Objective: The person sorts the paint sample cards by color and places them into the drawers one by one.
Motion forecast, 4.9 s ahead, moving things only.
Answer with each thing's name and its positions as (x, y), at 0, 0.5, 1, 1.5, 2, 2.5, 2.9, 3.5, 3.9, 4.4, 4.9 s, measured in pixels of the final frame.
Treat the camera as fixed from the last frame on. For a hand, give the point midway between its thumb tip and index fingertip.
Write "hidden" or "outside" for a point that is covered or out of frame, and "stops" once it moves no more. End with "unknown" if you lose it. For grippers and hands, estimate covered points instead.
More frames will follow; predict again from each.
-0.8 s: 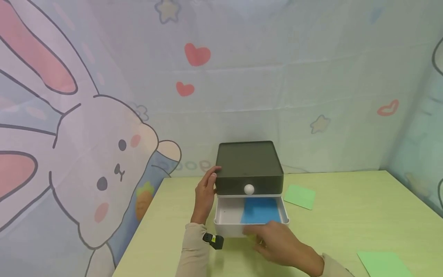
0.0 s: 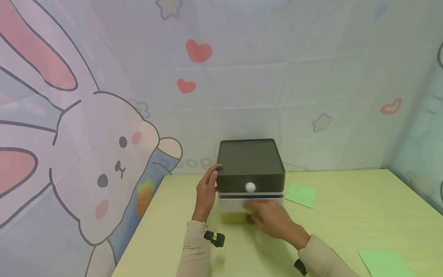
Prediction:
yellow drawer with dark knob: (249, 218) (249, 218) (249, 218) (249, 218) (249, 218) (249, 218) (250, 217) (250, 218) (251, 221) (252, 225) (255, 226)
right hand: (246, 207) (245, 204) (245, 204) (244, 204) (244, 207) (245, 216) (245, 218) (245, 219) (246, 223) (248, 231) (250, 238)

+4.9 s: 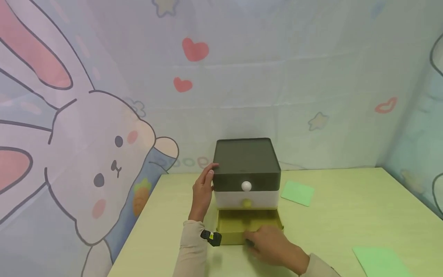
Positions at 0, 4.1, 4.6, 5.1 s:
green paint sample card: (381, 262) hidden hidden (364, 249)

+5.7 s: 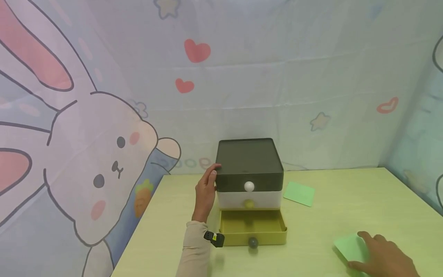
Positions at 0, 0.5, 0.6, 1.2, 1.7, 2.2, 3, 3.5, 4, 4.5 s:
green paint sample card: (355, 250) (339, 239) (334, 237) (325, 235) (316, 232) (308, 230) (295, 229) (282, 230) (273, 232) (265, 231)
right hand: (344, 244) (328, 232) (325, 231) (316, 228) (308, 227) (300, 229) (289, 230) (278, 232) (269, 233) (262, 233)

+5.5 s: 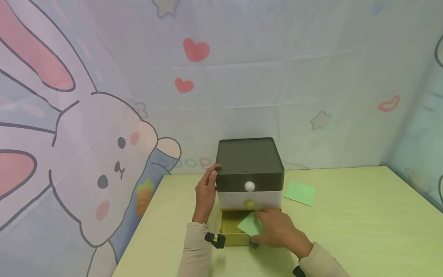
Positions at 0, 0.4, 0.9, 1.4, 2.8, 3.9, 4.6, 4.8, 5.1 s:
green paint sample card: (254, 225) (250, 224) (251, 223) (262, 220) stops
green paint sample card: (300, 193) (300, 193) (300, 193) (300, 193) (298, 191) (302, 198) (314, 214) (314, 218) (305, 220)
right hand: (251, 224) (249, 220) (253, 220) (259, 215) (299, 192) (300, 198) (310, 215) (309, 219) (302, 222)

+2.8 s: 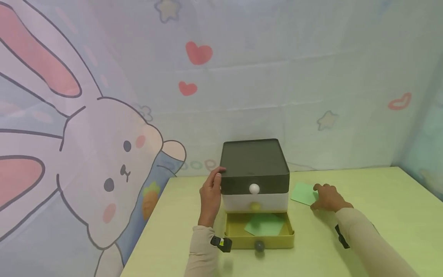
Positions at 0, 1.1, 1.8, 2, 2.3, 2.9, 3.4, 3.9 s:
green paint sample card: (305, 194) (310, 201) (322, 219) (321, 223) (312, 225) (277, 231) (268, 229) (268, 226)
right hand: (307, 195) (308, 202) (317, 219) (317, 224) (309, 227) (279, 232) (269, 229) (268, 226)

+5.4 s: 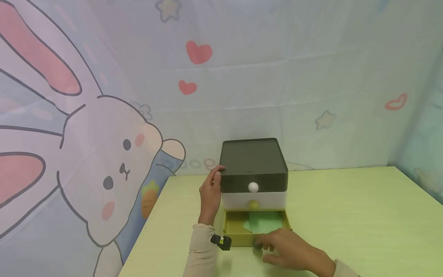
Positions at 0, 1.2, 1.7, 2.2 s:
yellow drawer with dark knob: (257, 229) (256, 224) (255, 219) hidden
right hand: (256, 245) (253, 228) (251, 219) unknown

